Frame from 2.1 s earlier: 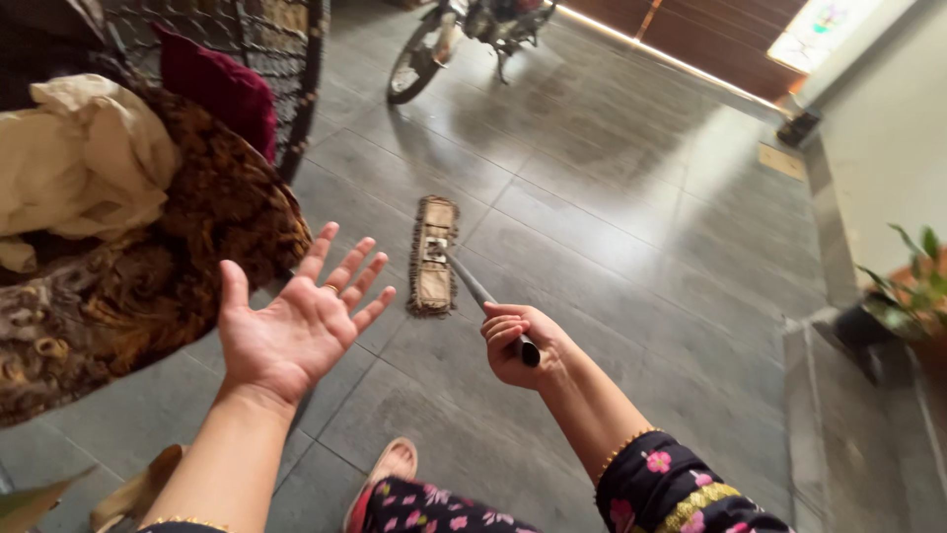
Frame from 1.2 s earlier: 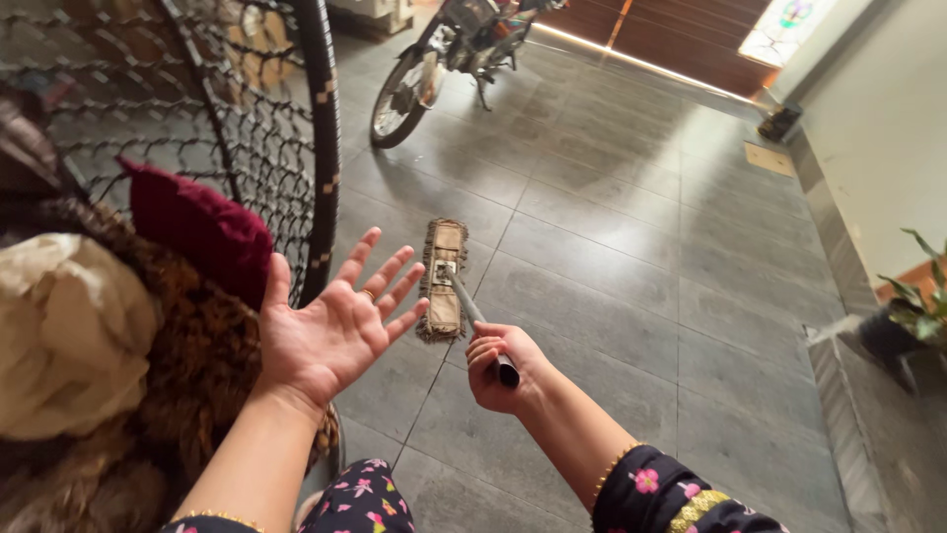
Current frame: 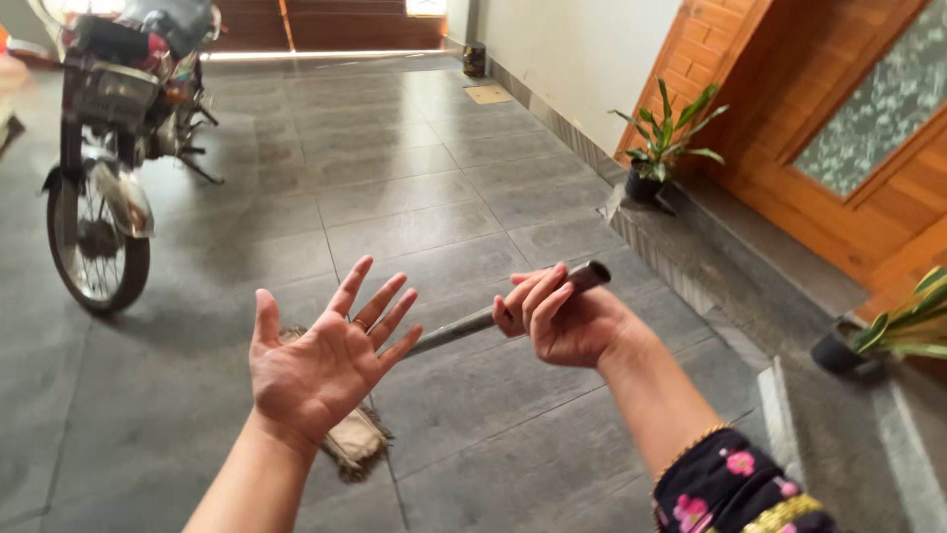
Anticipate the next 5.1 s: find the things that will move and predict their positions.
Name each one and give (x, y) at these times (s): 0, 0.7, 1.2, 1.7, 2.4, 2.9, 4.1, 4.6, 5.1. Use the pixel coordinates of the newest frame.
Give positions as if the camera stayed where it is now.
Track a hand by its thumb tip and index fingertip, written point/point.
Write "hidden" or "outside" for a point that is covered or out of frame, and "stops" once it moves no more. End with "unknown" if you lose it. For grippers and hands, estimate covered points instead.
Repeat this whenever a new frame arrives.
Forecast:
flat mop with metal handle: (436, 338) (387, 298) (394, 315) (388, 321) (267, 360) outside outside (6, 514) outside
left hand: (256, 286)/(370, 258) (236, 240)/(327, 227) (230, 274)/(318, 272) (201, 289)/(302, 285) (107, 315)/(218, 298) outside/(46, 368) outside outside outside
right hand: (517, 278)/(504, 291) (510, 248)/(486, 253) (542, 268)/(504, 278) (538, 268)/(505, 277) (420, 246)/(386, 274) (134, 519)/(87, 526) (17, 399)/outside (107, 402)/(71, 443) outside

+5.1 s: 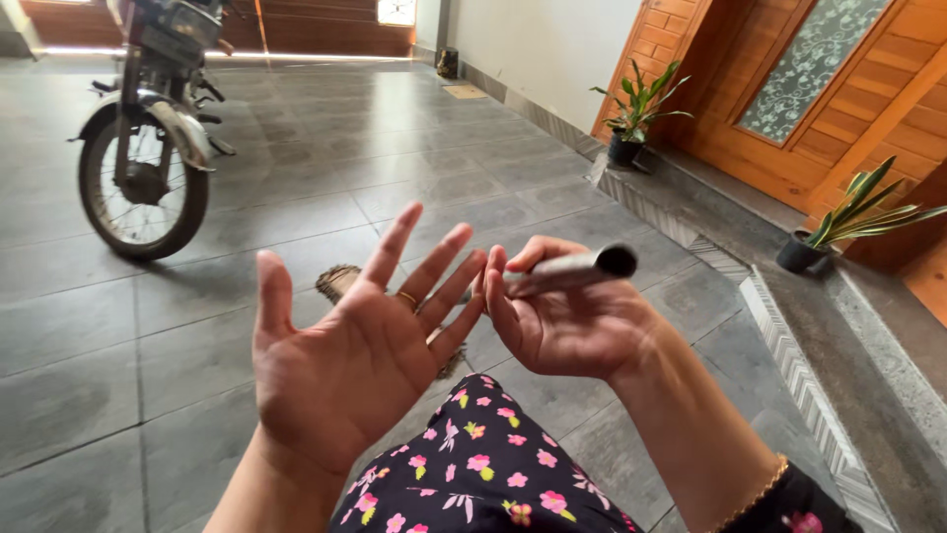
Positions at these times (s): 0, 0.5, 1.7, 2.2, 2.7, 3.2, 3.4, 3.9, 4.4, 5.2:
flat mop with metal handle: (473, 293) (367, 356) (392, 220) (416, 221) (398, 307) (397, 365) (406, 330) (423, 230) (437, 198) (406, 277)
left hand: (259, 243)/(422, 204) (174, 338)/(378, 303) (342, 192)/(436, 176) (336, 195)/(425, 191) (241, 307)/(387, 285) (239, 364)/(400, 337) (275, 308)/(424, 290) (326, 214)/(431, 191) (287, 186)/(387, 154) (99, 361)/(285, 285)
right hand: (511, 257)/(500, 253) (433, 356)/(445, 362) (443, 219)/(459, 212) (442, 237)/(447, 231) (442, 314)/(462, 324) (447, 373)/(479, 386) (448, 333)/(474, 337) (449, 249)/(468, 242) (469, 180)/(461, 188) (458, 273)/(456, 277)

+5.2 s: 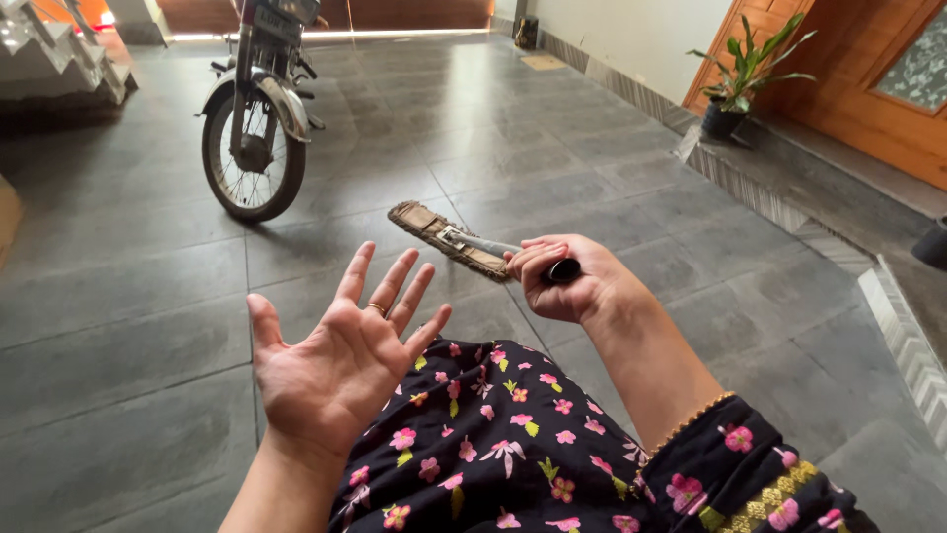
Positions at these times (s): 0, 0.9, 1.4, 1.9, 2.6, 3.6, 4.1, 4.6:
flat mop with metal handle: (476, 243) (496, 223) (505, 176) (502, 177) (520, 211) (503, 183) (482, 202) (518, 227)
left hand: (244, 292)/(376, 241) (339, 247)/(449, 208) (383, 166)/(469, 141) (369, 150)/(460, 113) (318, 257)/(449, 187) unknown
right hand: (525, 241)/(523, 244) (563, 213)/(570, 216) (556, 174)/(551, 174) (534, 172)/(535, 173) (556, 202)/(522, 197) (515, 120)/(526, 112) (527, 143)/(531, 150) (569, 234)/(574, 229)

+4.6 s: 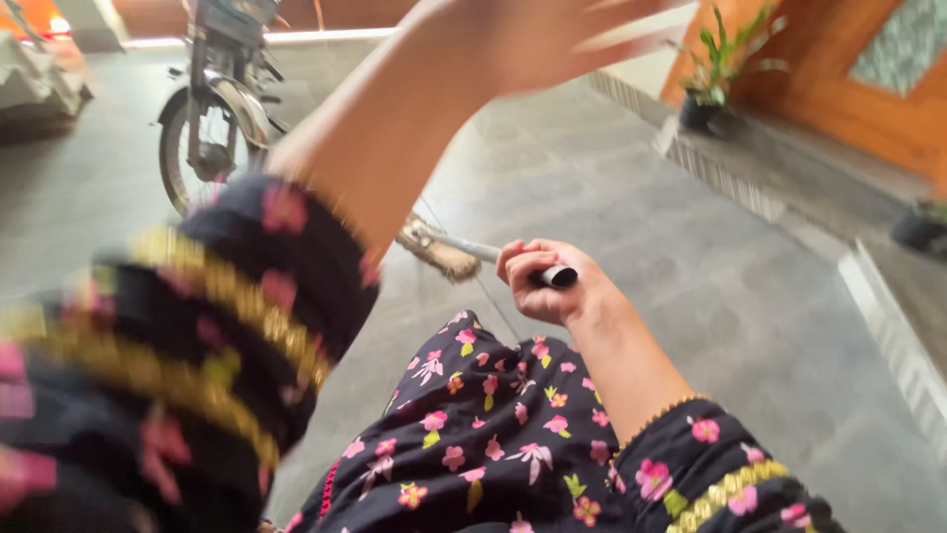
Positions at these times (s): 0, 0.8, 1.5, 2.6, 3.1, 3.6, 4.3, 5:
flat mop with metal handle: (466, 246) (478, 248) (461, 219) (481, 253) (488, 269) (473, 237) (464, 212) (447, 260)
right hand: (519, 251)/(524, 246) (515, 258)/(508, 263) (497, 238)/(491, 241) (524, 276)/(470, 282) (533, 295)/(486, 299) (518, 260)/(482, 259) (502, 231)/(469, 233) (489, 306)/(462, 306)

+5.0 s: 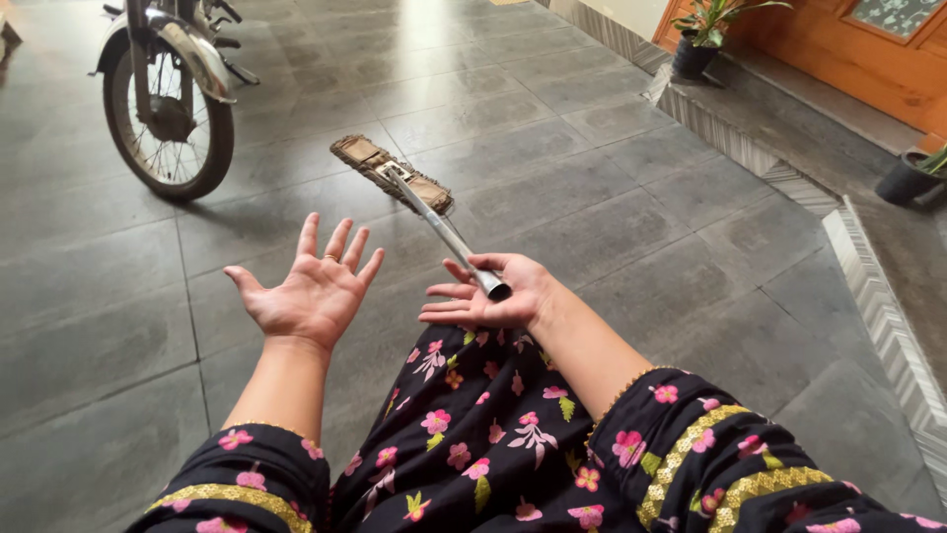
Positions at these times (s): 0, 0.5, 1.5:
flat mop with metal handle: (429, 215) (444, 262) (435, 141)
left hand: (222, 269)/(318, 211) (200, 356)/(317, 279) (251, 181)/(337, 130)
right hand: (472, 261)/(445, 261) (501, 303)/(458, 296) (500, 158)/(464, 164)

